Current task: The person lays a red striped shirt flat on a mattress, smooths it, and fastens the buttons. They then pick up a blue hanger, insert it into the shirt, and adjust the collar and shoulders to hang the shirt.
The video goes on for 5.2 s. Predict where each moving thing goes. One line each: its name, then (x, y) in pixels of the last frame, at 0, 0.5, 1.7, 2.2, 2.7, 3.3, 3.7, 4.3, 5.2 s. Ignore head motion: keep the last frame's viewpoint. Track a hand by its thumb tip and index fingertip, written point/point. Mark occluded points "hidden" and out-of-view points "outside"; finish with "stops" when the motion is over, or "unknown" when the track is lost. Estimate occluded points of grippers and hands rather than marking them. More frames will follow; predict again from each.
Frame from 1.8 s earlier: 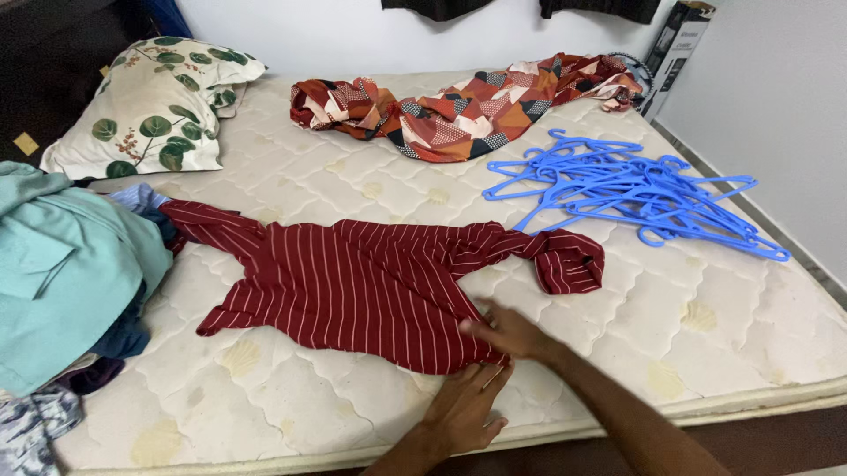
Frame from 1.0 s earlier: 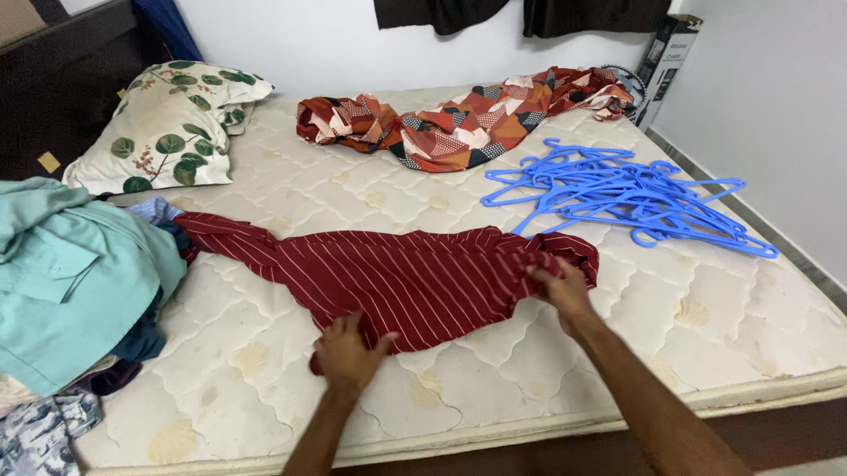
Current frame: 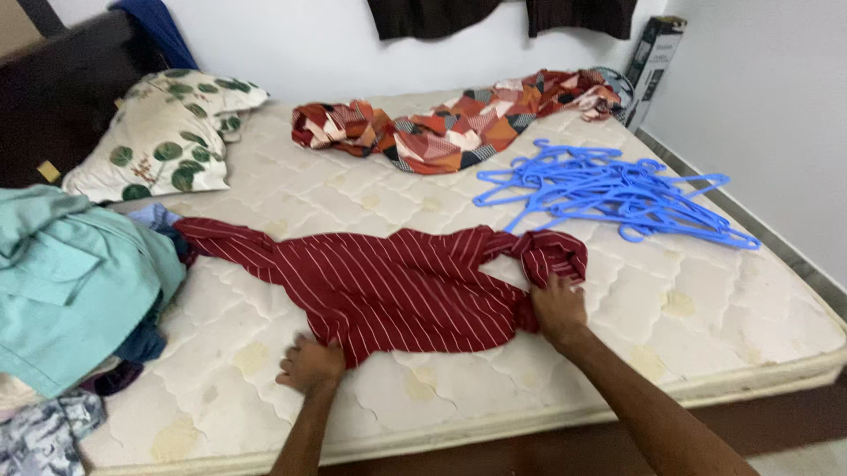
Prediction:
red striped shirt: (397, 291) (408, 273) (398, 270) (397, 270) (389, 315) (416, 294) (408, 294) (393, 291) (384, 348)
left hand: (333, 335)/(293, 336) (417, 301)/(411, 288) (353, 327)/(336, 314) (286, 237)/(297, 247) (318, 242)/(317, 234) (338, 263)/(327, 241) (321, 244)/(329, 255) (310, 218)/(335, 222) (298, 416)/(295, 390)
right hand: (536, 318)/(538, 295) (416, 316)/(419, 286) (517, 196)/(515, 199) (516, 184)/(518, 171) (422, 352)/(429, 321) (443, 223)/(446, 198) (466, 256)/(461, 239) (436, 301)/(443, 270) (484, 354)/(468, 332)

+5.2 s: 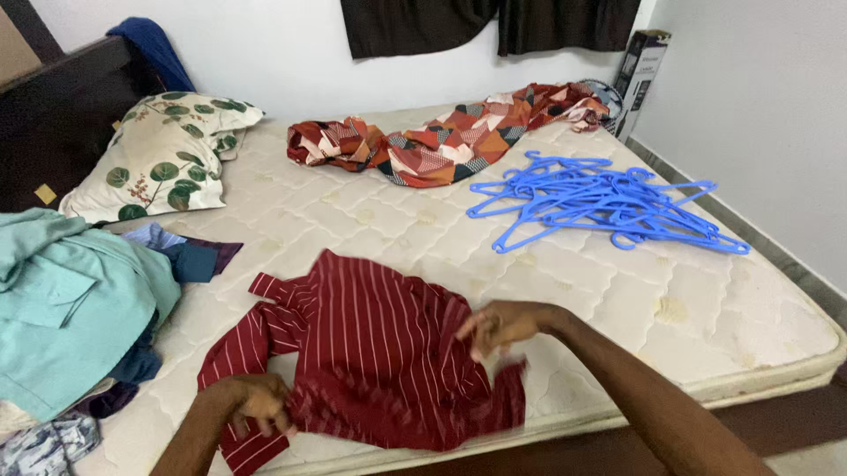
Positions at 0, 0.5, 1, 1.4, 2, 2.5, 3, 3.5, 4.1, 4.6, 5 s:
red striped shirt: (377, 357) (388, 377) (412, 426) (401, 426) (414, 428) (427, 428) (433, 433) (445, 434) (444, 430) (446, 429) (438, 424)
left hand: (291, 429)/(288, 403) (336, 349)/(299, 338) (321, 446)/(308, 454) (330, 352)/(328, 352) (361, 408)/(351, 376) (374, 349)/(362, 329) (353, 413)/(348, 388) (378, 404)/(368, 384) (351, 372)/(354, 362) (362, 384)/(359, 381) (340, 367)/(337, 366)
right hand: (476, 360)/(461, 339) (468, 318)/(467, 288) (514, 364)/(518, 342) (428, 324)/(437, 298) (474, 304)/(479, 279) (539, 295)/(540, 295) (488, 319)/(497, 324) (522, 311)/(514, 279) (597, 295)/(596, 288) (525, 311)/(531, 300) (639, 277)/(651, 282)

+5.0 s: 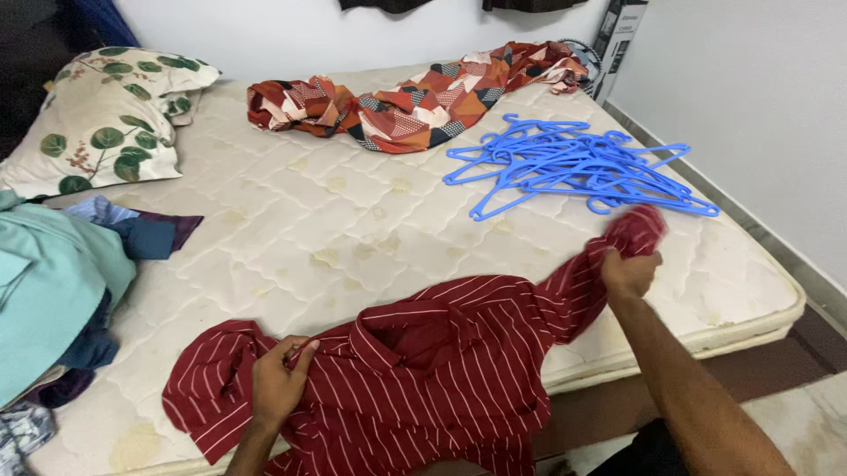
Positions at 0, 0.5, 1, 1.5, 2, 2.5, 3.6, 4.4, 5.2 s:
red striped shirt: (417, 397) (429, 403) (420, 398) (424, 401) (412, 375) (384, 277) (363, 249) (365, 268) (356, 259)
left hand: (313, 345)/(311, 343) (321, 388)/(313, 387) (308, 349)/(311, 350) (296, 340)/(295, 335) (289, 343)/(278, 350) (275, 193)/(270, 184) (330, 216)/(306, 194) (360, 361)/(352, 350) (293, 340)/(274, 327)
right hand: (615, 246)/(626, 250) (501, 326)/(500, 308) (495, 303)/(486, 303) (508, 295)/(510, 300) (527, 291)/(524, 289) (424, 168)/(432, 172) (375, 197)/(390, 171) (432, 335)/(438, 319) (473, 306)/(473, 275)

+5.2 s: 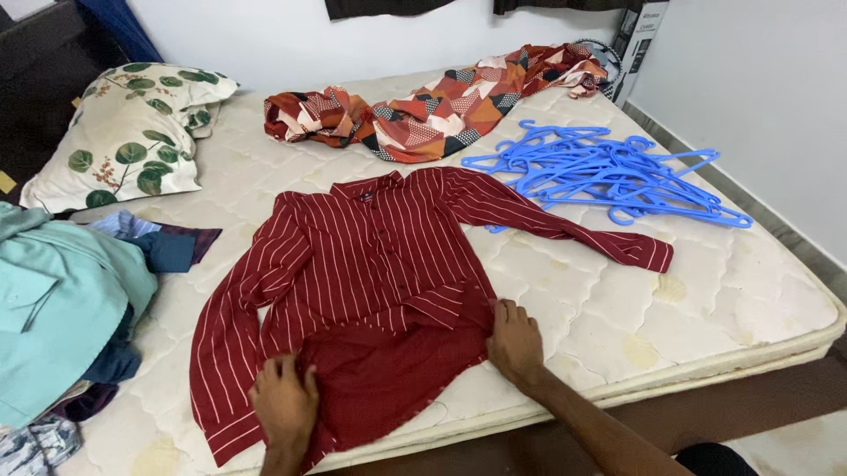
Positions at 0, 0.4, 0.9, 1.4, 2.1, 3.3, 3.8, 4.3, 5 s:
red striped shirt: (377, 284) (392, 298) (392, 308) (396, 310) (402, 311) (404, 321) stops
left hand: (313, 369)/(293, 355) (298, 397)/(286, 396) (258, 465)/(247, 448) outside/(245, 449) outside/(255, 466) (397, 437)/(398, 430) outside (398, 456)/(403, 444) (422, 407)/(424, 399)
right hand: (500, 334)/(499, 301) (543, 340)/(548, 317) (558, 347)/(556, 348) (577, 332)/(573, 315) (582, 364)/(584, 332) (463, 458)/(475, 424) (473, 440)/(476, 432) (409, 431)/(411, 395) (441, 386)/(437, 382)

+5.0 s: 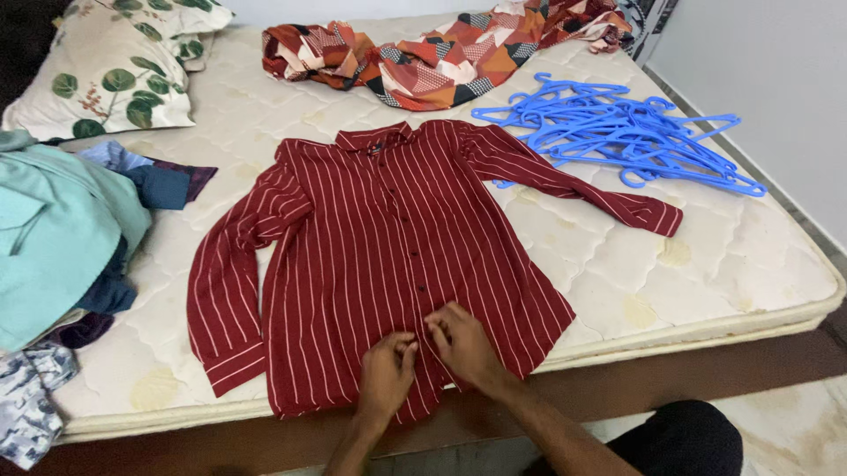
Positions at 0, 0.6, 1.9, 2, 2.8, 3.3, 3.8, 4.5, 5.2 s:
left hand: (415, 345)/(416, 339) (422, 342)/(424, 345) (423, 341)/(428, 342) (422, 341)/(430, 341) (420, 339)/(421, 341) (414, 283)/(413, 285) (415, 297)/(418, 298) (415, 295)/(418, 298) (418, 297)/(419, 287)
right hand: (434, 328)/(430, 324) (434, 344)/(435, 341) (428, 358)/(437, 345) (428, 353)/(437, 346) (439, 339)/(444, 339) (427, 278)/(422, 279) (428, 297)/(427, 294) stops

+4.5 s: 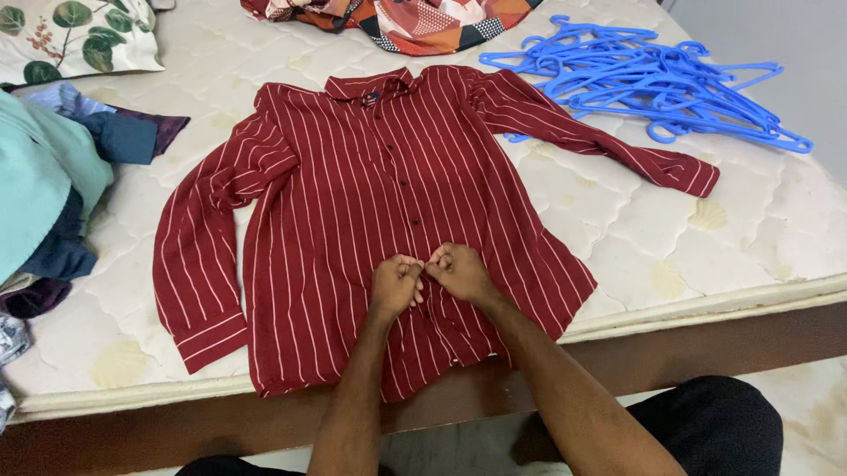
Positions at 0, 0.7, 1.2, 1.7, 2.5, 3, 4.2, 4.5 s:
left hand: (418, 264)/(422, 267) (421, 266)/(422, 255) (412, 239)/(410, 242) (408, 213)/(405, 213) (405, 221)/(408, 223) (407, 224)/(410, 223) (411, 226)/(410, 223) (363, 264)/(338, 253)
right hand: (432, 266)/(435, 266) (433, 260)/(435, 266) (437, 219)/(442, 216) (419, 217)/(419, 213) (419, 222)/(420, 224) (421, 221)/(421, 223) (425, 218)/(423, 218) (473, 237)/(501, 207)

